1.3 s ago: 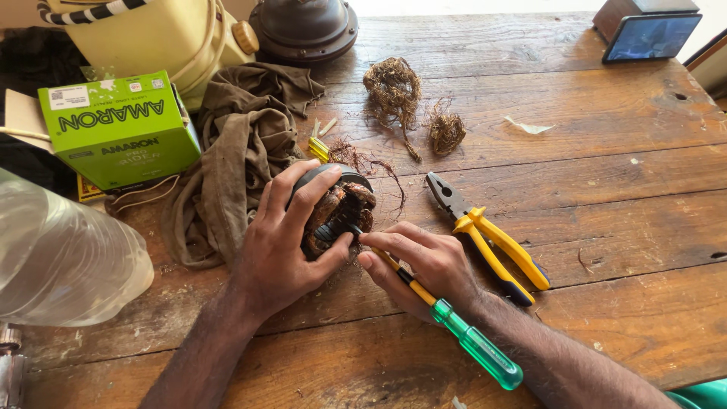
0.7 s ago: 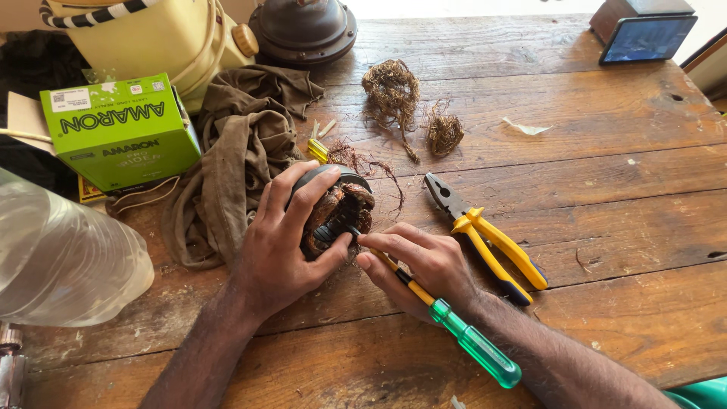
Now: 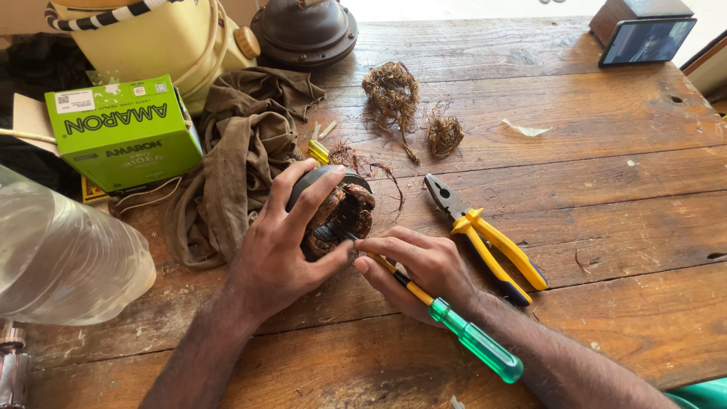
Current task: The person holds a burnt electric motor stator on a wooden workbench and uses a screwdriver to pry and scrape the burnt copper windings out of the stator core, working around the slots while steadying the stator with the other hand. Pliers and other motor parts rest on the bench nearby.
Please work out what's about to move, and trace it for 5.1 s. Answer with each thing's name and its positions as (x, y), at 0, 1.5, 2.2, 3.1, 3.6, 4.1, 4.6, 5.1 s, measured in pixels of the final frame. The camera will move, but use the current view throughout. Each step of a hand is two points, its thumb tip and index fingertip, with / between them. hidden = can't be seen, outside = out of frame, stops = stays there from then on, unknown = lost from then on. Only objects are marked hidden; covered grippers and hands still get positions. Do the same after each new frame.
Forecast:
green-handled screwdriver: (437, 308) (448, 297) (446, 298) (439, 313) stops
right hand: (360, 266)/(360, 247) (365, 261)/(364, 254) (365, 262)/(364, 254) (369, 268)/(371, 262) stops

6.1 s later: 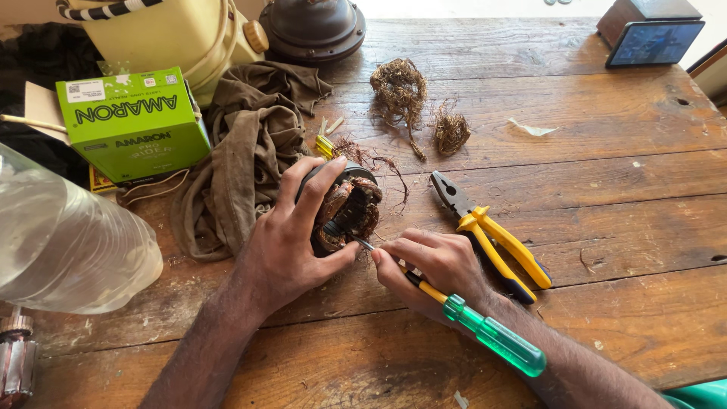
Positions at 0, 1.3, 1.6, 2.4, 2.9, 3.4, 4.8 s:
green-handled screwdriver: (450, 303) (451, 303) (451, 303) (460, 268) (463, 220) (460, 263) (453, 296)
right hand: (380, 260)/(383, 257) (378, 261)/(380, 258) (378, 261)/(379, 258) (379, 241)/(379, 257) (387, 219)/(384, 247) (383, 236)/(395, 250) (383, 256)/(384, 252)

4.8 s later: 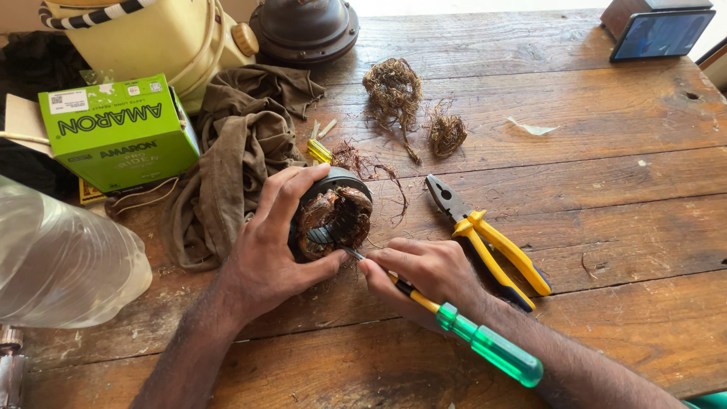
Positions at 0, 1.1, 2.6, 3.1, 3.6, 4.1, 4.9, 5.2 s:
green-handled screwdriver: (442, 312) (404, 340) (435, 295) (399, 351) (412, 315) (328, 298) stops
left hand: (344, 259)/(325, 165) (344, 252)/(321, 159) (349, 263)/(343, 194) (364, 267)/(350, 190) (352, 263)/(347, 187) (349, 270)/(343, 191) (357, 263)/(346, 191) (356, 261)/(347, 192)
right hand: (368, 271)/(371, 266) (353, 271)/(372, 272) (366, 267)/(378, 271) (361, 277)/(375, 274) (369, 252)/(364, 241) (356, 257)/(354, 245) (355, 263)/(359, 244) (359, 262)/(362, 243)

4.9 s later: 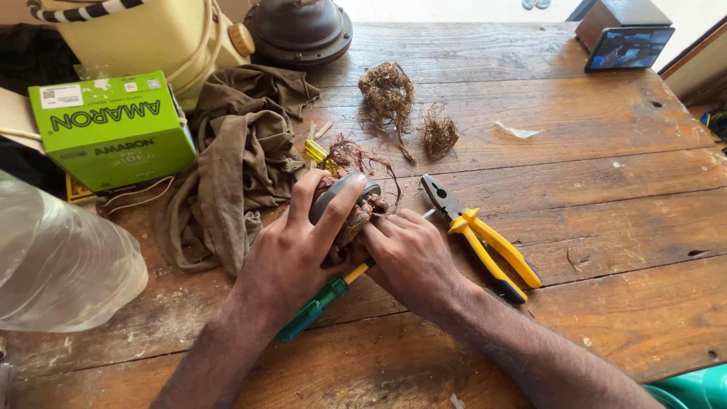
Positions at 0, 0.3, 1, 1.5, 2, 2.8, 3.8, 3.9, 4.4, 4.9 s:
burnt motor stator with copper windings: (344, 209) (343, 208) (344, 208) (347, 213) (348, 217) (352, 215) (351, 221) (352, 222) (334, 217) (335, 219)
green-handled screwdriver: (344, 282) (344, 282) (344, 282) (344, 282) (344, 282) (344, 282) (394, 295) (414, 300) (423, 269) (433, 231)
left hand: (366, 255)/(360, 181) (366, 253)/(361, 182) (357, 258)/(359, 183) (364, 260)/(363, 190) (363, 267)/(365, 191) (356, 262)/(369, 193) (362, 261)/(360, 191) (361, 256)/(358, 193) (349, 242)/(329, 184) (353, 244)/(330, 182)
right hand: (362, 257)/(366, 237) (364, 256)/(369, 237) (371, 249)/(372, 239) (363, 259)/(374, 243) (368, 257)/(372, 244) (374, 258)/(369, 239) (371, 250)/(398, 240) (379, 243)/(407, 238) (382, 251)/(412, 229) (400, 224)/(400, 217)

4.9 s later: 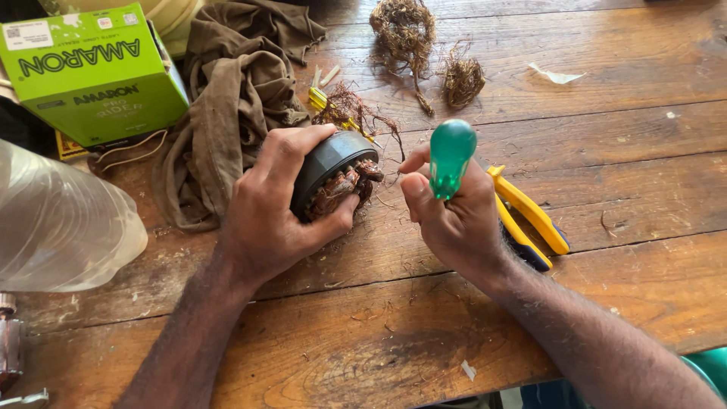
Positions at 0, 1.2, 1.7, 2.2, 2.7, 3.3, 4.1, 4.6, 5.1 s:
green-handled screwdriver: (445, 186) (458, 180) (457, 179) (495, 193) (496, 189) (495, 188) (491, 188) stops
left hand: (355, 201)/(327, 129) (355, 207)/(326, 130) (355, 209)/(326, 128) (342, 195)/(310, 140) (337, 188)/(311, 169) (336, 187)/(296, 119) stops
right hand: (409, 179)/(410, 171) (428, 166)/(403, 178) (426, 167)/(403, 179) (467, 168)/(422, 173) (467, 164)/(422, 176) (467, 166)/(421, 177) (463, 165)/(418, 178) stops

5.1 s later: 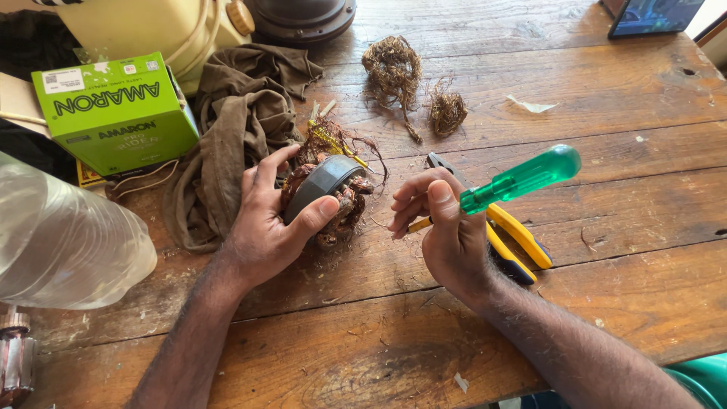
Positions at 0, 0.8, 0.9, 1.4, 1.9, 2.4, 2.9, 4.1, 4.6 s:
green-handled screwdriver: (467, 203) (465, 204) (465, 203) (461, 214) (460, 213) (454, 219) stops
right hand: (443, 185)/(405, 198) (440, 187)/(404, 200) (439, 187)/(404, 201) (436, 196)/(399, 208) (435, 195)/(398, 208) (430, 203)/(394, 214) (428, 206)/(391, 217) stops

